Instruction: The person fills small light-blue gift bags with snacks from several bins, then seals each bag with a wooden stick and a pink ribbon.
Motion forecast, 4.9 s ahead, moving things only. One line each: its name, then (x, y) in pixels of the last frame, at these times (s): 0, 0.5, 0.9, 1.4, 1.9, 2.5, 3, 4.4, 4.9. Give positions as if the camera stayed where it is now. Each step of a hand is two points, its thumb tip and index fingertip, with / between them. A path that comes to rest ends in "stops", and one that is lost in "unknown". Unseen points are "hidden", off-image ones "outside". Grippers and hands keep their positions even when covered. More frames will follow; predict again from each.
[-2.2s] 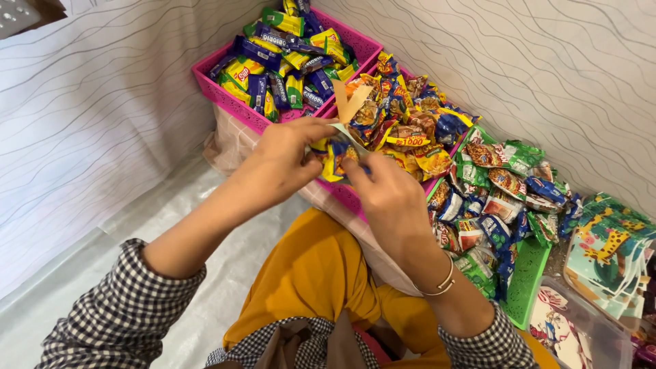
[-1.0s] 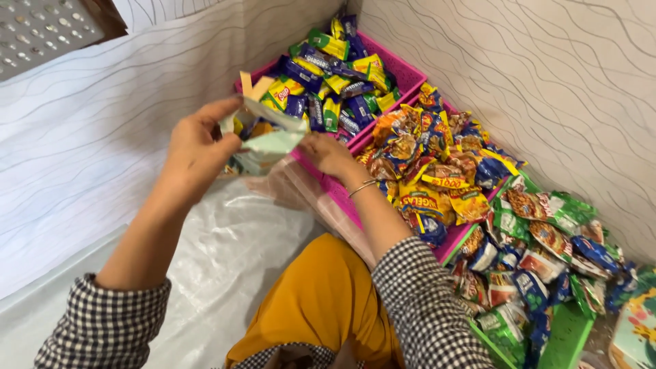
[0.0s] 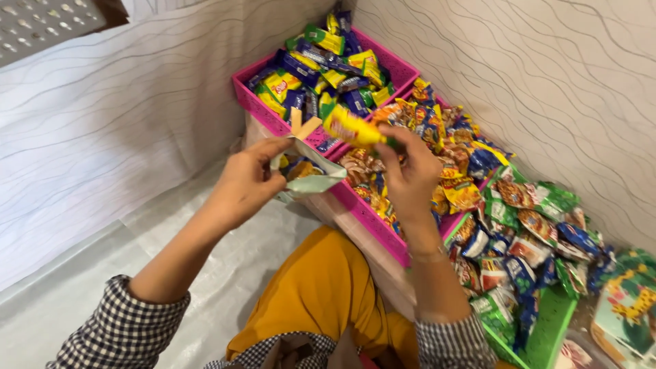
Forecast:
light-blue giraffe gift bag with gold drawstring: (308, 173) (371, 242) (420, 307) outside outside outside outside outside outside
yellow and green wafer packet: (355, 129) (391, 255) (458, 345) outside outside hidden hidden hidden hidden
left hand: (278, 175)/(294, 142) (359, 253)/(389, 223) (429, 345)/(470, 319) outside outside outside outside outside outside
right hand: (377, 142)/(379, 126) (423, 259)/(412, 248) (471, 355)/(474, 343) outside outside outside outside outside outside

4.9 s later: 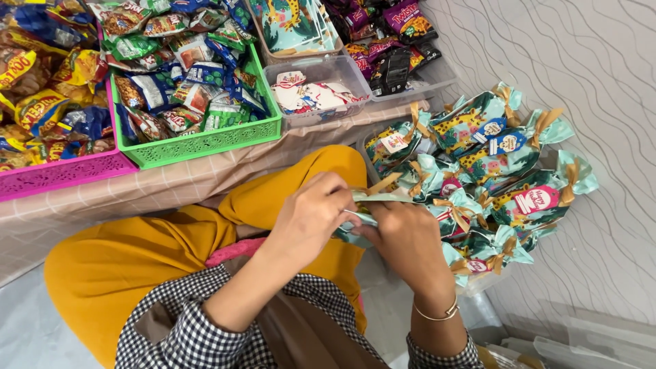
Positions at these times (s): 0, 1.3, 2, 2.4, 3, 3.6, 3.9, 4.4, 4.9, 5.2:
light-blue giraffe gift bag with gold drawstring: (359, 215) (330, 229) (346, 186) (338, 225) (332, 227) (330, 216) (345, 187) (334, 221) (336, 207) (344, 193)
left hand: (358, 213)/(348, 211) (317, 174)/(318, 180) (348, 223)/(340, 175) (317, 184)/(322, 204) (320, 187)/(308, 169) (331, 178)/(317, 176) (356, 189)/(340, 194) (327, 185)/(317, 187) (319, 188)/(333, 176) (330, 192)/(353, 175)
right hand: (360, 230)/(369, 210) (334, 226)/(345, 205) (342, 206)/(342, 189) (388, 190)/(387, 181) (337, 198)/(333, 198) (358, 200)/(348, 205) (363, 212)/(361, 212) (360, 209)/(353, 212) (358, 214)/(354, 212) (348, 208)/(347, 209)

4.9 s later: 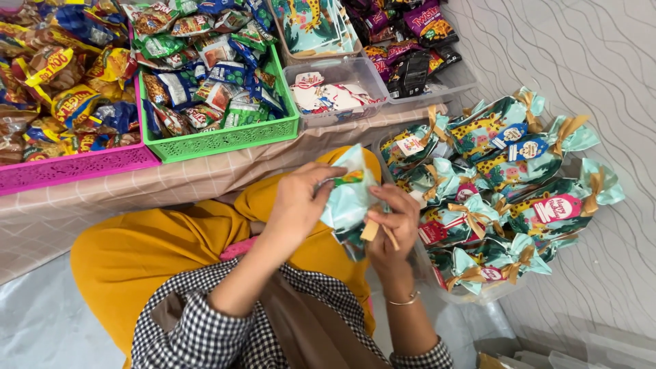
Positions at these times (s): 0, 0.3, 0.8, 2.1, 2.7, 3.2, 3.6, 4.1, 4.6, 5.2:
light-blue giraffe gift bag with gold drawstring: (350, 205) (358, 191) (355, 195) (349, 207) (346, 249) (343, 253) (345, 253) (351, 232) (347, 213) (355, 195)
left hand: (333, 185)/(348, 174) (345, 189)/(368, 173) (343, 194)/(364, 179) (344, 181)/(329, 194) (350, 220)/(345, 215) (366, 216)/(355, 222) (362, 225)/(359, 217) (364, 211)/(367, 186) (341, 170)/(353, 182) (374, 203)/(373, 192)
right hand: (372, 212)/(367, 211) (362, 206)/(361, 207) (355, 199)/(355, 202) (407, 235)/(405, 231) (388, 224)/(385, 224) (386, 238)/(383, 237) (405, 231)/(401, 228) (411, 229)/(410, 223) (402, 198)/(402, 196) (390, 193)/(389, 192)

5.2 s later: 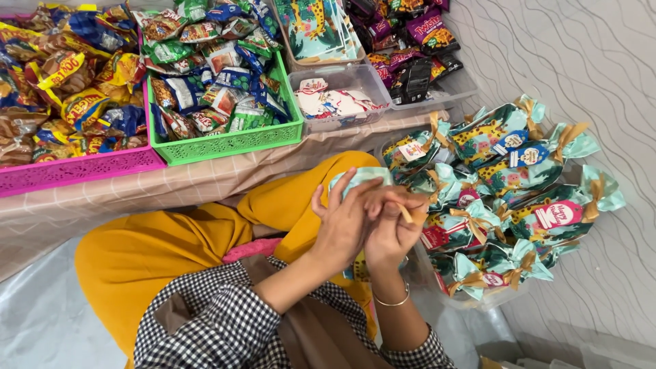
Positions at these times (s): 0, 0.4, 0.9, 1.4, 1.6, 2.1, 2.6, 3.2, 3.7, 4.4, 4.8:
light-blue giraffe gift bag with gold drawstring: (359, 200) (372, 180) (378, 173) (381, 168) (378, 167) (375, 179) (372, 185) (384, 178) (380, 169) (380, 176) (371, 178)
left hand: (377, 207)/(376, 197) (389, 184)/(389, 176) (367, 195)/(369, 156) (382, 196)/(380, 183) (382, 187)/(383, 184) (387, 199)/(392, 202) (387, 195)/(390, 199) (390, 201)/(387, 183) (383, 190)/(379, 178) (387, 178)/(370, 163) (369, 210)/(371, 226)
right hand: (393, 198)/(392, 197) (396, 223)/(398, 227) (375, 203)/(387, 197) (381, 195)/(393, 194) (376, 198)/(389, 193) (413, 184)/(397, 174) (413, 187)/(406, 183) (373, 212)/(397, 205) (375, 206)/(375, 215) (384, 211)/(383, 231) (379, 210)/(376, 228)

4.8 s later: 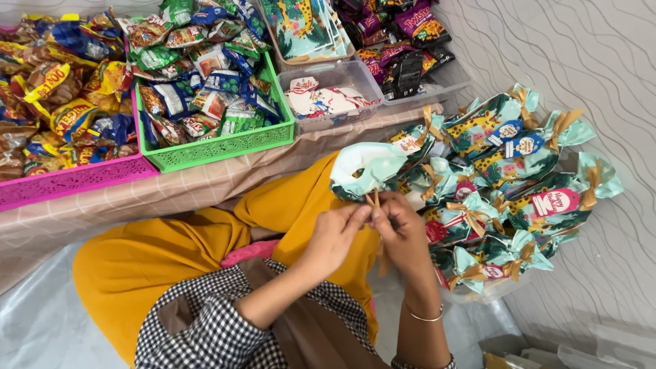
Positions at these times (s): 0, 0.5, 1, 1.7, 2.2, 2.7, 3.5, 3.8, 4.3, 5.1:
light-blue giraffe gift bag with gold drawstring: (366, 174) (366, 171) (371, 173) (351, 170) (351, 172) (343, 170) (344, 154) (346, 153) (343, 144) (346, 150)
red birthday tag: hidden hidden hidden hidden hidden hidden hidden (359, 72) (407, 85) (395, 160)
left hand: (365, 207)/(369, 223) (376, 177)/(382, 194) (369, 183)/(378, 190) (368, 189)/(372, 188) (367, 193)/(370, 194) (359, 190)/(365, 195) (352, 176)/(365, 176) (355, 176)/(367, 185) (355, 170)/(365, 165) (364, 175)/(369, 179)
right hand: (375, 207)/(374, 224) (363, 213)/(370, 219) (369, 222)/(373, 237) (382, 217)/(391, 198) (387, 147)/(389, 151) (360, 97)/(357, 94) (347, 97)/(346, 89) (366, 71)/(361, 67) (406, 89)/(417, 72) (393, 167)/(412, 139)

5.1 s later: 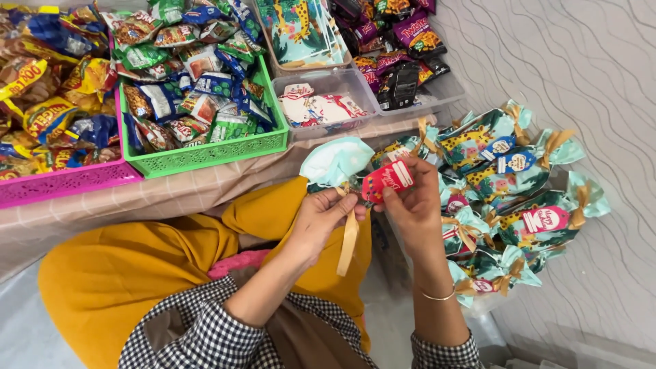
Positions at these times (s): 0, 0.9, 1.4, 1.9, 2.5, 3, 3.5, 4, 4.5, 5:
light-blue giraffe gift bag with gold drawstring: (337, 169) (349, 174) (346, 177) (346, 176) (339, 181) (334, 177) (328, 172) (325, 175) (329, 176) (326, 184)
red birthday tag: (387, 181) (379, 218) (367, 214) (362, 230) (371, 245) (392, 246) (375, 247) (377, 236) (379, 227) hidden
left hand: (355, 196)/(360, 200) (366, 194)/(366, 208) (371, 194)/(367, 210) (367, 197)/(361, 215) (372, 202)/(369, 226) (355, 205)/(374, 209) (362, 221)/(372, 196) (365, 223)/(369, 201) (347, 213)/(367, 209) (369, 237)/(359, 239)
right hand: (385, 189)/(405, 161) (363, 207)/(371, 203) (359, 208)/(370, 202) (367, 217)/(366, 214) (381, 226)/(377, 229) (403, 228)/(397, 216) (370, 226)/(371, 215) (365, 226)/(370, 221) (394, 219)/(390, 220) (374, 229)/(376, 231)

